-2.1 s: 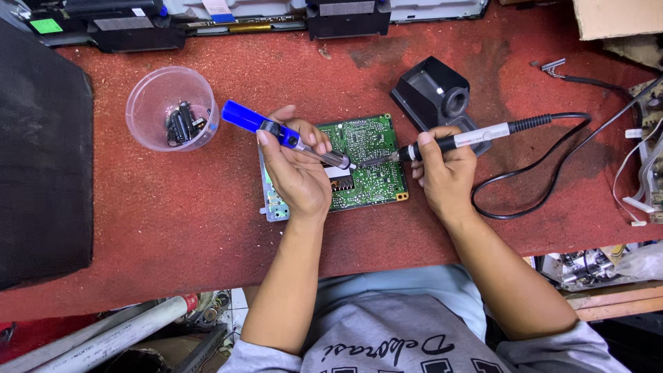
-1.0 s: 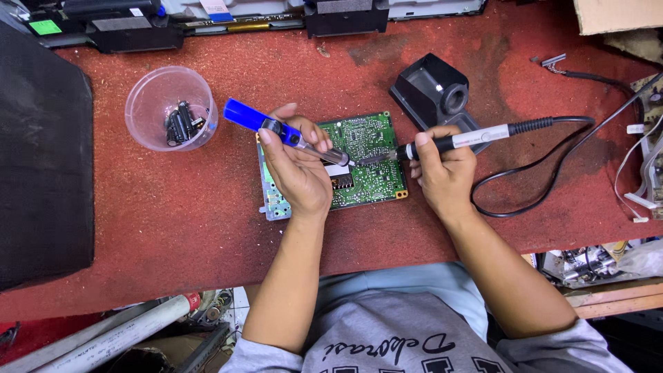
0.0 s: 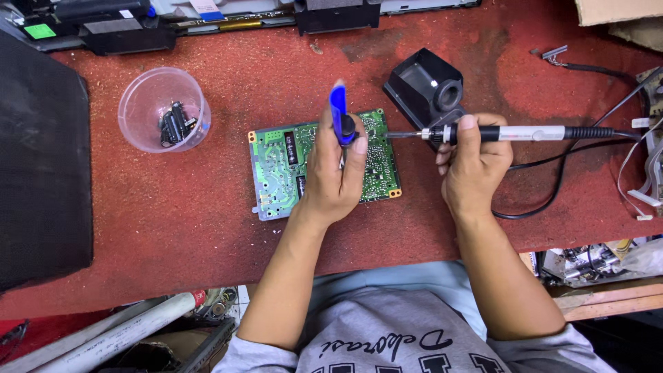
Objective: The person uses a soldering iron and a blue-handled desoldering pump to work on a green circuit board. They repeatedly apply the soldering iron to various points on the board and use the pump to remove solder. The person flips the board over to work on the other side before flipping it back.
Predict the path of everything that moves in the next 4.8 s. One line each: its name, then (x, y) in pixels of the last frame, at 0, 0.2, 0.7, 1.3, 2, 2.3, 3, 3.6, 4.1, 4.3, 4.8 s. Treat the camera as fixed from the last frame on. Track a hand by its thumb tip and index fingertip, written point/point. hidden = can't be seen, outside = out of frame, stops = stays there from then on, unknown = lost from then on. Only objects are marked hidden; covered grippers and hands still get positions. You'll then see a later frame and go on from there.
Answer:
blue desoldering pump: (345, 126) (334, 133) (270, 127) (273, 128) (300, 167) (313, 176) (251, 131) (272, 116) (278, 116) stops
soldering iron: (491, 134) (485, 134) (439, 142) (442, 141) (444, 140) (452, 137) (441, 139) stops
left hand: (355, 139)/(339, 91) (348, 138)/(349, 106) (268, 125)/(247, 85) (275, 125)/(256, 86) (333, 169)/(314, 148) (326, 220)/(310, 164) (181, 123)/(268, 141) (248, 101)/(240, 63) (250, 101)/(253, 65) stops
right hand: (471, 118)/(466, 122) (461, 119)/(459, 124) (407, 138)/(410, 139) (412, 136)/(413, 138) (416, 134)/(416, 136) (423, 130)/(423, 132) (410, 133)/(414, 134) stops

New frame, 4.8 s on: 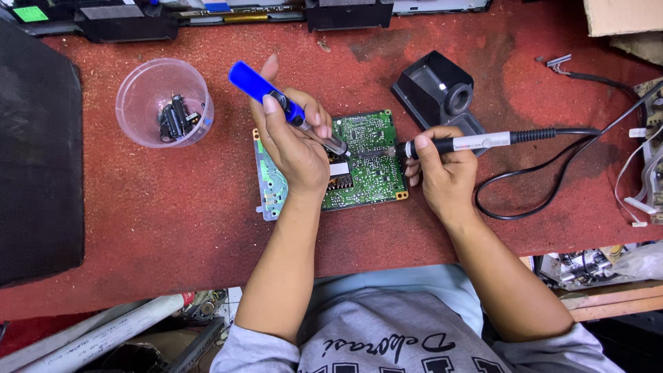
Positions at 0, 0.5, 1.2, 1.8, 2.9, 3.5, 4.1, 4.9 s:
blue desoldering pump: (294, 114) (302, 114) (342, 104) (280, 99) (306, 102) (338, 110) (264, 140) (293, 116)
soldering iron: (453, 144) (453, 143) (475, 140) (455, 142) (461, 143) (480, 141) (466, 143) (455, 143)
left hand: (267, 98)/(272, 60) (276, 100)/(286, 65) (358, 111)/(357, 85) (280, 93)/(268, 55) (312, 98)/(308, 63) (353, 115)/(352, 84) (224, 124)/(281, 153) (281, 105)/(282, 64)
right hand: (421, 137)/(424, 138) (423, 137)/(425, 137) (448, 129)/(447, 132) (424, 135)/(428, 137) (430, 134)/(433, 136) (453, 128)/(451, 131) (437, 133)/(440, 135) (425, 137)/(427, 138)

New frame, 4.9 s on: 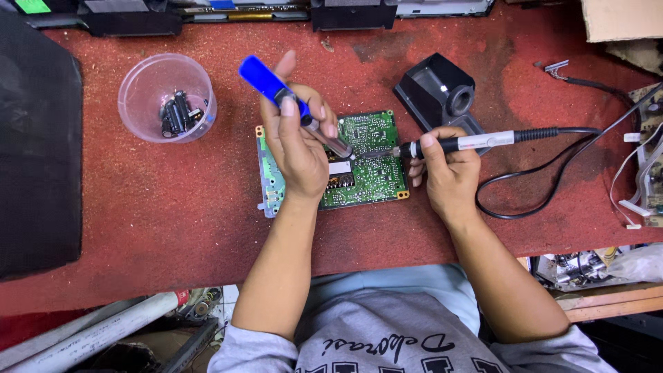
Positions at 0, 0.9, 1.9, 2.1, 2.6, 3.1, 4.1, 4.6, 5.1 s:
blue desoldering pump: (300, 112) (313, 111) (285, 100) (286, 100) (290, 100) (290, 100) (307, 124) (352, 96) (306, 104)
soldering iron: (457, 143) (458, 142) (458, 141) (458, 142) (457, 143) (455, 146) (471, 144) (481, 143) (458, 146)
left hand: (290, 100)/(290, 60) (307, 101)/(308, 63) (279, 89)/(256, 52) (282, 90)/(260, 51) (278, 92)/(267, 52) (277, 92)/(269, 54) (259, 110)/(323, 130) (354, 97)/(379, 87) (278, 90)/(294, 50)
right hand: (427, 137)/(429, 138) (429, 136)/(430, 138) (428, 134)/(431, 135) (428, 134)/(431, 135) (426, 135)/(429, 137) (425, 138)/(428, 138) (444, 134)/(444, 134) (454, 131)/(453, 133) (428, 137)/(430, 137)

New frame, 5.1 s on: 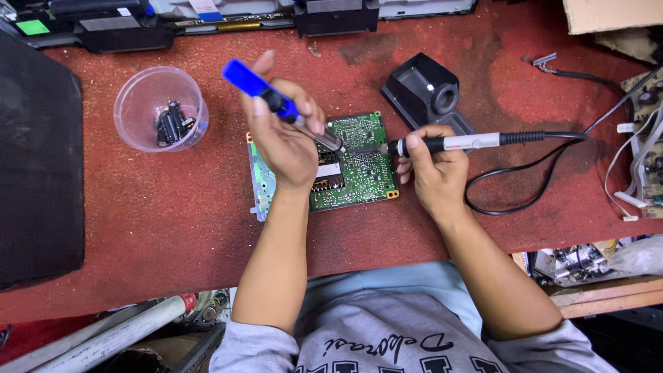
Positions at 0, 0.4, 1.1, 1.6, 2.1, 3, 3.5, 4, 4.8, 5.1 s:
blue desoldering pump: (287, 110) (265, 100) (264, 93) (276, 119) (299, 115) (330, 104) (294, 104) (293, 104) (285, 124) (289, 117)
soldering iron: (443, 144) (441, 144) (444, 142) (444, 141) (448, 141) (471, 137) (442, 143) stops
left hand: (257, 98)/(273, 59) (254, 97)/(249, 61) (252, 85)/(240, 50) (238, 98)/(295, 118) (282, 103)/(320, 109) (349, 109)/(350, 85) (305, 98)/(302, 70) (305, 100)/(303, 72) (265, 111)/(274, 75) (270, 106)/(283, 75)
right hand: (413, 137)/(416, 137) (412, 138)/(415, 138) (413, 135)/(417, 136) (415, 135)/(415, 136) (419, 135)/(419, 136) (444, 125)/(443, 127) (411, 137)/(415, 137) stops

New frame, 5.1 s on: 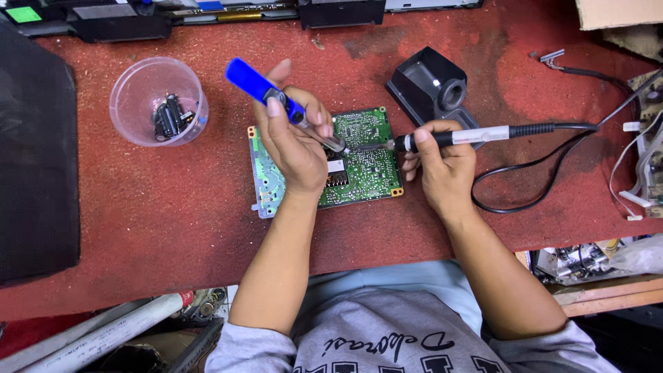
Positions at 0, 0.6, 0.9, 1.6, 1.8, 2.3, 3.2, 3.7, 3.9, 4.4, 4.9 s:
blue desoldering pump: (293, 112) (297, 109) (297, 109) (345, 98) (334, 102) (267, 99) (243, 126) (202, 138) (202, 155) (213, 154) (219, 135)
soldering iron: (452, 138) (447, 139) (452, 138) (469, 135) (472, 135) (446, 136) (438, 146) (487, 155) (494, 156) (504, 154) (488, 133)
green circuit board: (331, 165) (331, 165) (331, 165) (331, 165) (331, 165) (331, 165) (325, 166) (329, 145) (331, 148) (336, 146) (331, 159)
left hand: (273, 100)/(286, 67) (278, 98)/(294, 68) (279, 98)/(294, 68) (362, 109)/(353, 68) (351, 109)/(353, 88) (254, 88)/(256, 56) (257, 141)/(238, 142) (237, 135)/(228, 126) (233, 149)/(225, 139) (238, 151)/(231, 145) (245, 140)/(240, 132)
right hand: (419, 131)/(422, 132) (416, 132)/(420, 133) (422, 132)/(425, 133) (441, 124)/(440, 126) (444, 124)/(444, 126) (416, 131)/(419, 130) (411, 136)/(420, 121) (473, 135)/(473, 115) (486, 140)/(481, 116) (503, 137)/(491, 113) (476, 116)/(461, 97)

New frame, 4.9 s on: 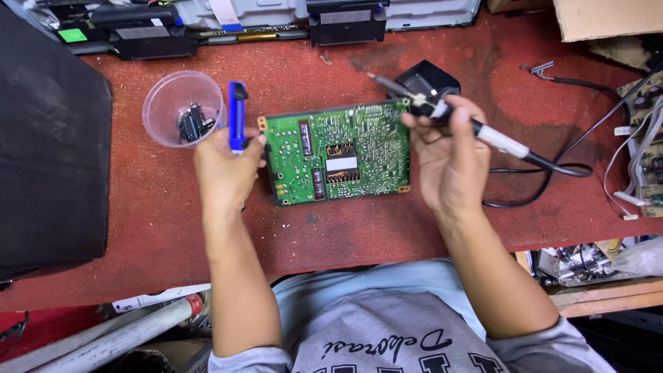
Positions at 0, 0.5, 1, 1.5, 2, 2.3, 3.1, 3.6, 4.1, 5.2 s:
blue desoldering pump: (237, 135) (248, 102) (271, 113) (257, 146) (291, 102) (294, 102) (311, 102) (324, 103) (352, 100) (286, 111)
soldering iron: (477, 128) (443, 128) (464, 138) (464, 140) (453, 141) (451, 142) (452, 143) (461, 142) (471, 141) (456, 142)
left hand: (260, 139)/(256, 133) (267, 91)/(265, 88) (191, 110)/(292, 137) (219, 131)/(230, 73) (258, 86)/(282, 55) (268, 91)/(294, 68) (294, 94)/(317, 72) (312, 95)/(333, 75) (366, 108)/(367, 85) (232, 101)/(295, 116)
right hand: (465, 113)/(452, 98) (416, 117)/(411, 110) (439, 128)/(434, 126) (436, 132)/(433, 128) (427, 132)/(424, 131) (423, 136)/(419, 135) (414, 140)/(412, 139) (429, 135)/(426, 134) (441, 131)/(438, 130) (428, 135)/(427, 136)

